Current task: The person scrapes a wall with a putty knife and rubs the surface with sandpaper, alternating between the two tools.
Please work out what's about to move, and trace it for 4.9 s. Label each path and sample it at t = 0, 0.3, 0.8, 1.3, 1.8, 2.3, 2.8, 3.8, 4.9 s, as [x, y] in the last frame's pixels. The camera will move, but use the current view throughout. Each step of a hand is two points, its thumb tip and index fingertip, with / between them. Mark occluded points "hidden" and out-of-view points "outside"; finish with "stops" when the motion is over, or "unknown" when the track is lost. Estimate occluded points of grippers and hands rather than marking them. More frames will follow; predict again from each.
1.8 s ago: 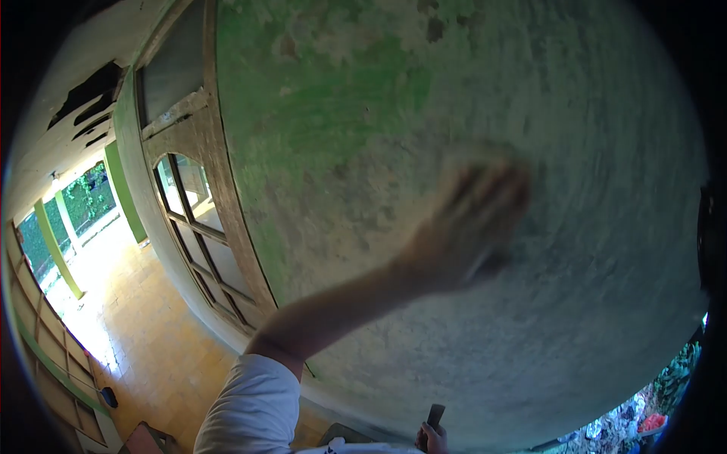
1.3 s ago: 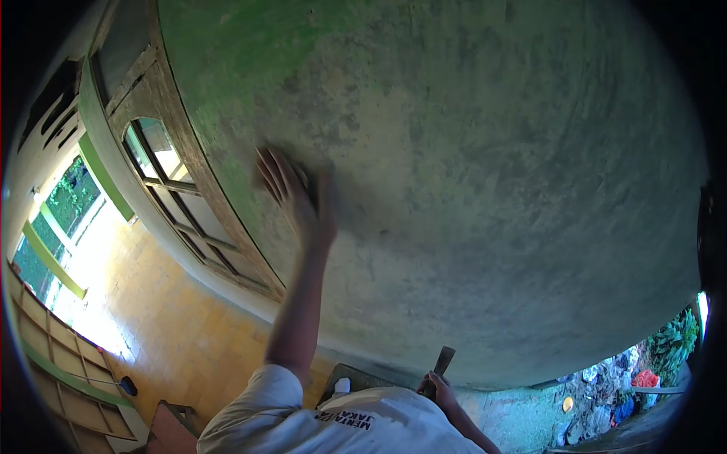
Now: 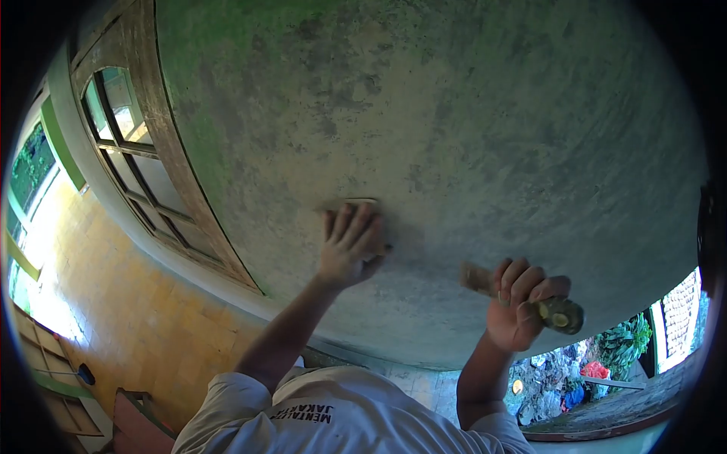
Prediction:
metal putty knife: [520, 295] [536, 254] [511, 225] [527, 258] [510, 218] [508, 221] [528, 252] [508, 222] [512, 217]
brown sandpaper sheet: [354, 221] [302, 221] hidden hidden hidden [300, 219] hidden hidden hidden
left hand: [385, 248]/[377, 214] [342, 237]/[313, 207] unknown
right hand: [527, 313]/[538, 291] [581, 293]/[586, 279] [541, 261]/[551, 261] [573, 317]/[579, 314] [538, 233]/[542, 246] [544, 260]/[542, 265] [565, 319]/[565, 303] [546, 258]/[544, 258] [541, 240]/[541, 243]

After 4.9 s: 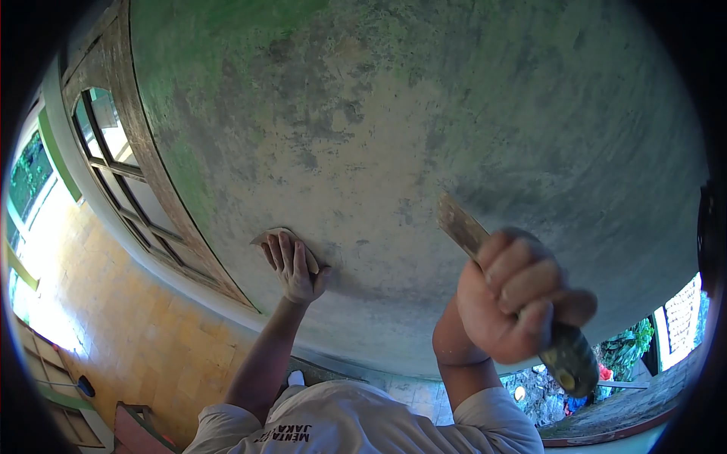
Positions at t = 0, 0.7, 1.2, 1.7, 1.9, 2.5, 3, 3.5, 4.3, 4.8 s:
metal putty knife: [509, 278] [506, 288] [508, 306] [512, 291] [526, 296] [430, 388] [418, 372] [372, 361] [373, 342] [365, 353]
brown sandpaper sheet: hidden hidden hidden hidden [289, 249] [317, 314] [316, 346] [281, 345] [268, 339] [291, 332]
right hand: [539, 311]/[539, 304] [545, 348]/[538, 345] [545, 373]/[548, 356] [543, 304]/[536, 320] [571, 318]/[556, 305] [434, 393]/[440, 384] [407, 378]/[407, 375] [374, 350]/[363, 363] [378, 328]/[365, 346] [371, 337]/[358, 357]

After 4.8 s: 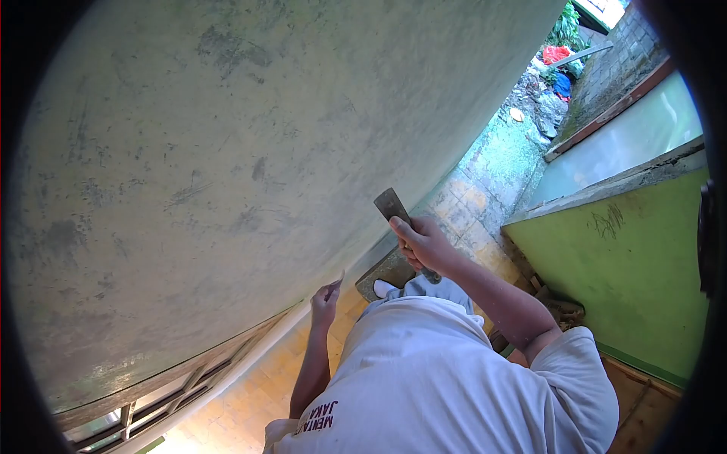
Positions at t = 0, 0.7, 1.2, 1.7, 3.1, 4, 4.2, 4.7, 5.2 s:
metal putty knife: [408, 235] [407, 224] [410, 232] [396, 202] [400, 241] [381, 244] [381, 234] [388, 258] [380, 245]
brown sandpaper sheet: [335, 286] [321, 269] [321, 267] [320, 267] [320, 268] [330, 265] stops
left hand: [335, 289]/[337, 285] [325, 274]/[325, 267] [326, 273]/[326, 267] [327, 274]/[326, 266] [325, 274]/[324, 266] [333, 273]/[334, 266] stops
right hand: [393, 218]/[408, 245] [396, 207]/[407, 235] [397, 210]/[410, 238] [382, 186]/[399, 219] [385, 216]/[401, 249] [362, 225]/[382, 254] [366, 215]/[382, 249] [371, 234]/[391, 267] [360, 226]/[380, 258]

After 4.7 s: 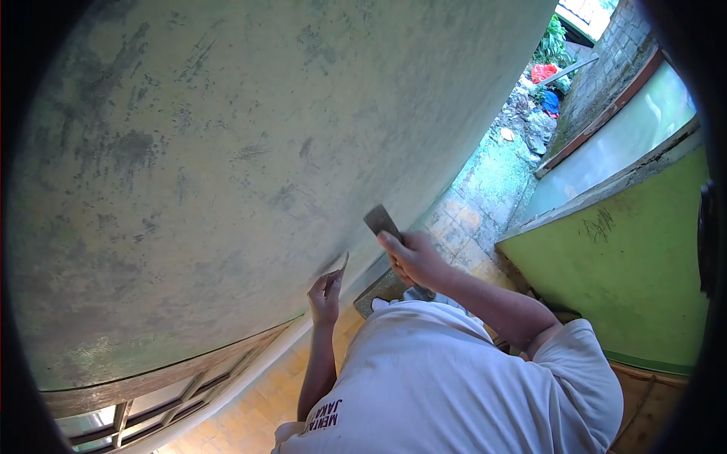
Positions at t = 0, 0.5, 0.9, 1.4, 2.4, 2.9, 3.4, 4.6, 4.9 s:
metal putty knife: [398, 252] [391, 239] [379, 238] [368, 240] [376, 253] [377, 238] [369, 222] [381, 229] [371, 209]
brown sandpaper sheet: [336, 274] [336, 276] [335, 277] [334, 282] [356, 315] [402, 308] [410, 291] [431, 297] [426, 285]
left hand: [337, 280]/[339, 274] [337, 282]/[338, 276] [335, 283]/[337, 277] [335, 288]/[336, 281] [337, 296]/[344, 297] [412, 277]/[407, 271] [407, 259]/[402, 254] [420, 269]/[419, 268] [409, 250]/[403, 248]
right hand: [382, 230]/[400, 261] [373, 221]/[390, 252] [362, 219]/[381, 251] [352, 221]/[369, 251] [365, 237]/[368, 257] [365, 221]/[364, 242] [357, 205]/[366, 231] [368, 212]/[381, 239] [358, 188]/[372, 220]

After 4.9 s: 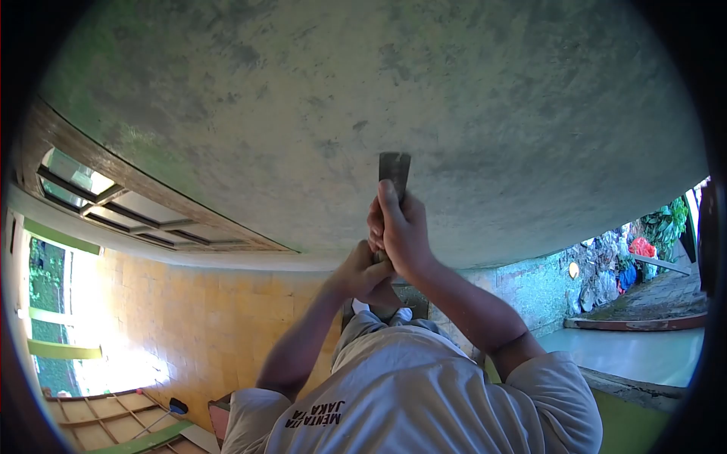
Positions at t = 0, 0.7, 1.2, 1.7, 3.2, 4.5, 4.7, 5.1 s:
metal putty knife: [389, 209] [384, 238] [398, 97] [363, 224] [200, 220] [139, 179] [115, 157] [94, 154]
brown sandpaper sheet: [382, 299] [383, 318] [378, 250] [363, 308] [227, 301] [176, 273] [161, 262] [140, 263]
left hand: [393, 263]/[391, 259] [394, 286]/[394, 285] [395, 202]/[393, 204] [374, 273]/[375, 266] [223, 262]/[228, 258] [154, 212]/[175, 220] [128, 192]/[156, 192] [101, 189]/[130, 191]
right hand: [386, 183]/[379, 214] [380, 207]/[375, 236] [398, 45]/[373, 99] [356, 202]/[351, 228] [177, 192]/[181, 216] [116, 149]/[121, 174] [93, 124]/[98, 155] [76, 118]/[84, 143]

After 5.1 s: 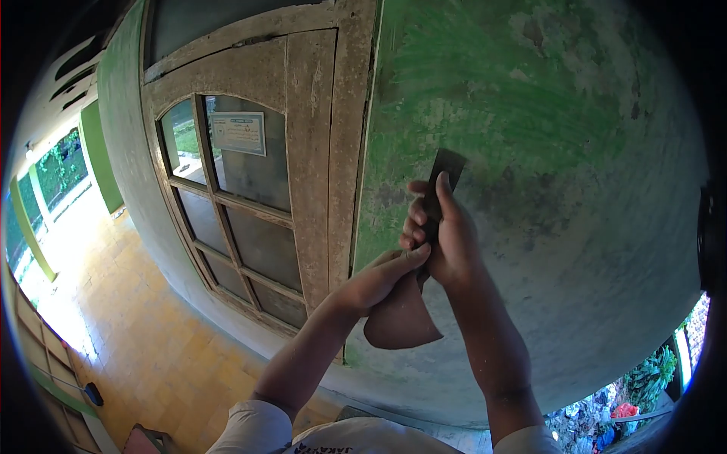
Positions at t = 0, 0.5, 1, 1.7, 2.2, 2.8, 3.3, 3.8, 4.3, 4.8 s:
metal putty knife: [433, 212] [389, 320] [395, 297] [433, 299] [459, 302] [475, 299] [463, 316] [451, 332] [455, 332] [467, 322]
brown sandpaper sheet: [401, 317] [373, 378] [376, 366] [401, 367] [425, 371] [439, 371] [426, 381] [418, 391] [426, 393] [433, 390]
left hand: [422, 242]/[431, 262] [384, 342]/[386, 353] [387, 322]/[389, 336] [420, 325]/[414, 344] [446, 332]/[438, 349] [460, 330]/[454, 346] [448, 344]/[441, 359] [438, 357]/[432, 370] [445, 356]/[439, 370] [454, 351]/[447, 367]
right hand: [448, 175]/[412, 187] [393, 296]/[379, 317] [400, 274]/[384, 297] [444, 277]/[423, 296] [472, 280]/[450, 302] [489, 275]/[466, 300] [475, 297]/[453, 317] [462, 313]/[442, 334] [465, 313]/[446, 335] [477, 304]/[456, 326]

